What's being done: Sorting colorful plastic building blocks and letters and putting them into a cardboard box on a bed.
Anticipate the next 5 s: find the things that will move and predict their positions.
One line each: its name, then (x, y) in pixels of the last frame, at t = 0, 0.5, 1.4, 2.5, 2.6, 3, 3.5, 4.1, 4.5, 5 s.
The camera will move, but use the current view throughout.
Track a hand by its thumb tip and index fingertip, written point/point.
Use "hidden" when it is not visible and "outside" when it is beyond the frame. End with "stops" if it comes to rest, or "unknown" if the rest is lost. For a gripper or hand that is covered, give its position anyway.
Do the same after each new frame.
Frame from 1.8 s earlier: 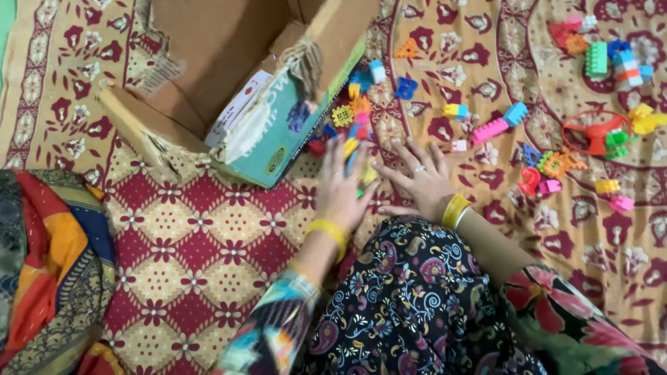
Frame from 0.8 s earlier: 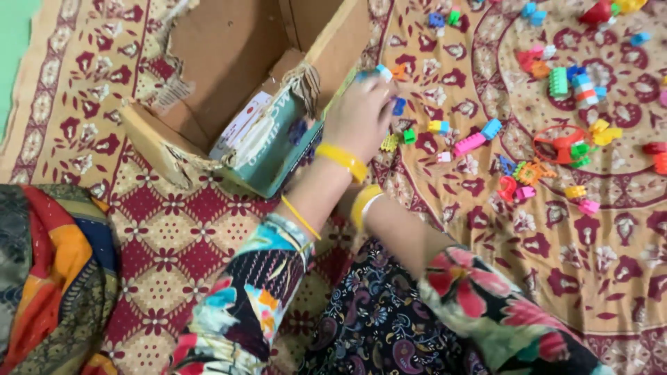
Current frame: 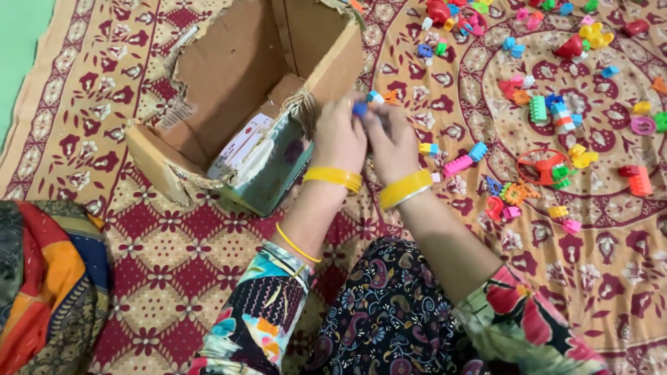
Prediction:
dark blue U-shaped letter: (360, 108) (308, 63) (267, 118) stops
bunch of green, light blue and yellow blocks: (381, 152) (381, 152) (381, 152) (381, 152) (381, 152) (389, 160) (404, 153) (410, 83) (300, 47) (268, 144)
left hand: (355, 113)/(360, 98) (305, 76)/(268, 49) (452, 80)/(448, 49) (419, 179)/(407, 137) (408, 181)/(403, 142) (382, 194)/(383, 190) (397, 164)/(399, 155) (403, 115)/(413, 78) (306, 50)/(290, 17) (375, 138)/(375, 108)
right hand: (368, 115)/(368, 108) (278, 66)/(312, 52) (455, 41)/(423, 72) (416, 172)/(416, 151) (414, 183)/(404, 146) (397, 171)/(397, 141) (412, 166)/(411, 140) (421, 96)/(413, 82) (317, 38)/(327, 11) (391, 159)/(387, 134)

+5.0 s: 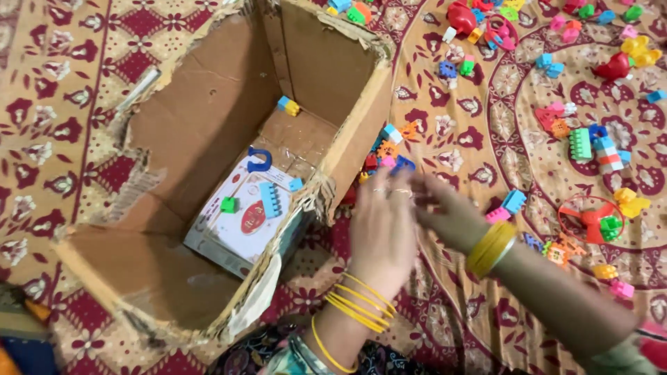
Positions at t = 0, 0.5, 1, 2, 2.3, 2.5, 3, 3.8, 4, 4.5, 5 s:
bunch of long yellow block, yellow gear and red block: (371, 194) (378, 195) (418, 148) (276, 157) stops
bunch of blue and orange gears and blocks: (389, 142) (389, 142) (389, 142) (389, 142) (392, 148) (387, 168) (417, 191) (236, 158) (294, 170) stops
bunch of dark blue piece and small pink block: (397, 169) (397, 169) (397, 169) (397, 169) (397, 169) (397, 169) (397, 169) (397, 169) (397, 169) (399, 241) (432, 175)
left hand: (401, 204)/(401, 167) (381, 212)/(363, 184) (433, 180)/(412, 132) (386, 202)/(367, 192) (373, 204)/(360, 188) (370, 192)/(364, 179) (412, 203)/(403, 176) (303, 149)/(233, 89) (320, 168)/(276, 100) (380, 182)/(373, 154) (402, 179)/(413, 152)
right hand: (412, 213)/(405, 179) (381, 228)/(380, 178) (418, 206)/(426, 129) (410, 171)/(411, 130) (388, 175)/(401, 110) (386, 196)/(379, 154) (415, 207)/(401, 185) (363, 105)/(336, 70) (439, 147)/(420, 146) (389, 257)/(389, 210) (417, 190)/(415, 171)

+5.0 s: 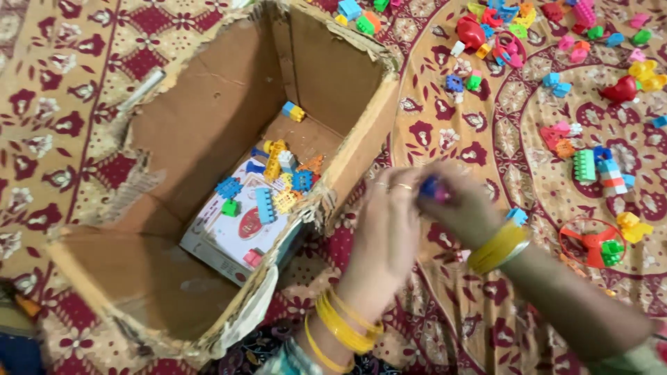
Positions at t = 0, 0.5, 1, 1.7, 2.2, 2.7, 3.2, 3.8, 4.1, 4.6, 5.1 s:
torn cardboard box: (229, 177) (229, 177) (229, 177) (229, 177) (229, 177) (229, 177) (242, 159) (365, 159) stops
bunch of dark blue piece and small pink block: (434, 190) (278, 101) hidden hidden hidden hidden hidden hidden hidden hidden hidden
long pink block with blue block: (516, 217) hidden hidden (483, 231) (506, 218) (410, 76) (363, 133) stops
bunch of orange wheel and orange, red and blue pieces: (547, 279) (547, 279) (547, 279) (547, 279) (547, 279) (547, 279) (547, 279) (547, 279) (541, 276) (542, 262) (627, 197)
left hand: (404, 195)/(416, 168) (310, 148)/(265, 77) (348, 158)/(315, 85) (456, 267)/(461, 215) (512, 244)/(509, 197) (436, 121)/(426, 74) (339, 164)/(339, 150) (557, 250)/(595, 205) (492, 286)/(506, 246) (527, 281)/(518, 242) (600, 234)/(594, 153)
right hand: (418, 204)/(417, 186) (295, 119)/(293, 85) (368, 167)/(367, 111) (491, 268)/(518, 210) (510, 239)/(504, 214) (517, 100)/(433, 90) (526, 104)/(415, 114) (602, 216)/(563, 199) (535, 312)/(561, 255) (529, 287)/(538, 253) (616, 245)/(634, 189)

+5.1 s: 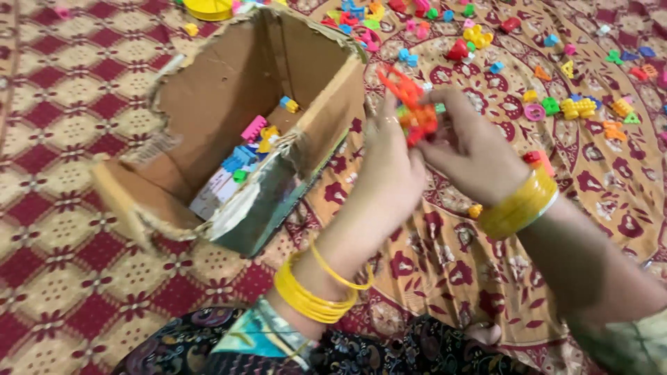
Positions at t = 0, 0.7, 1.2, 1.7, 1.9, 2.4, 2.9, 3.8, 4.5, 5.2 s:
bunch of orange wheel and orange, red and blue pieces: (414, 112) hidden hidden hidden hidden hidden hidden hidden hidden (300, 84)
small yellow block and pink block pair: (476, 211) (476, 211) (476, 211) (476, 211) (497, 219) (499, 178) (308, 75) hidden hidden hidden
left hand: (413, 147)/(384, 88) (352, 132)/(338, 77) (460, 223)/(459, 186) (469, 235)/(460, 206) (476, 232)/(473, 198) (475, 187)/(472, 160) (310, 63)/(283, 31) (369, 119)/(370, 90) (301, 66)/(286, 22) (262, 12)/outside
right hand: (423, 151)/(421, 107) (355, 146)/(336, 103) (467, 216)/(457, 202) (497, 248)/(506, 217) (481, 241)/(493, 210) (478, 193)/(472, 165) (330, 87)/(319, 43) (378, 144)/(364, 109) (290, 81)/(259, 46) (246, 40)/(221, 20)

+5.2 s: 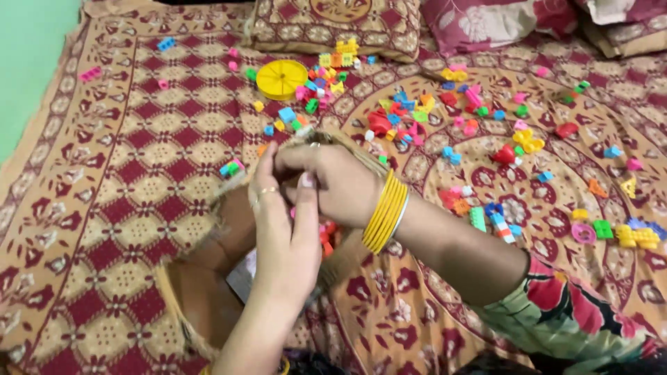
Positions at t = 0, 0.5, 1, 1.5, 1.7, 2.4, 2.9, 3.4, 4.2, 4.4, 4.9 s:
bunch of green, white and yellow blocks: (513, 284) (513, 284) (511, 278) (499, 271) (480, 250) (338, 196) (315, 207) hidden hidden hidden hidden
bunch of striped blue-white stack and red block: (501, 226) (501, 226) (501, 226) (501, 226) (501, 226) (501, 226) (501, 226) (501, 226) (488, 237) (489, 262) (457, 260)
left hand: (303, 180)/(268, 149) (514, 237)/(494, 221) (511, 302)/(496, 272) (509, 276)/(502, 262) (492, 257)/(482, 238) (312, 159)/(301, 152) (520, 251)/(527, 246) (523, 281)/(513, 270) (501, 238)/(485, 227) (502, 256)/(487, 242) (479, 262)/(458, 251)
right hand: (287, 196)/(269, 177) (527, 232)/(515, 213) (516, 280)/(520, 242) (516, 276)/(503, 262) (497, 259)/(484, 240) (389, 172)/(373, 152) (559, 253)/(539, 235) (551, 271)/(560, 270) (502, 244)/(495, 230) (508, 251)/(496, 243) (473, 260)/(459, 253)

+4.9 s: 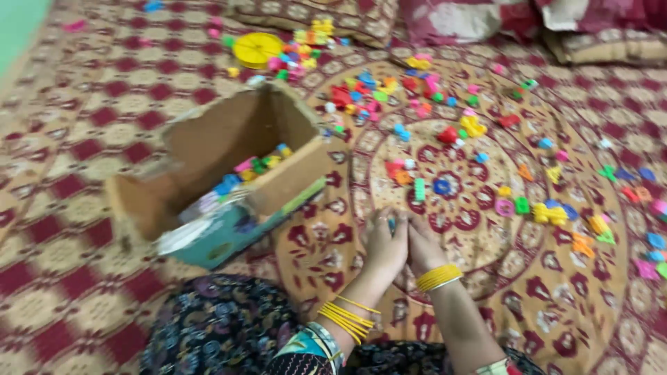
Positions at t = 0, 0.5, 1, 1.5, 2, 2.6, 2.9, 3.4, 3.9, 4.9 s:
bunch of striped blue-white stack and red block: (393, 223) (310, 206) (218, 187) (218, 187) (218, 187) (218, 187) (218, 187) (218, 187) hidden hidden
bunch of mint green block and orange and pink pieces: (410, 181) (410, 181) (410, 181) (410, 181) (409, 167) (407, 220) (391, 199) (265, 122) (222, 177) hidden
left hand: (402, 216)/(388, 209) (210, 109)/(204, 102) (351, 179)/(347, 170) (389, 195)/(367, 161) (402, 167)/(402, 151) (395, 207)/(402, 202) (380, 183)/(390, 177) (243, 100)/(235, 110) (361, 143)/(356, 129) (514, 224)/(503, 170)
right hand: (401, 218)/(392, 214) (250, 110)/(243, 92) (358, 172)/(351, 167) (388, 202)/(439, 173) (403, 172)/(410, 155) (397, 214)/(406, 202) (396, 188)/(392, 180) (279, 79)/(252, 91) (388, 130)/(349, 141) (515, 196)/(582, 206)

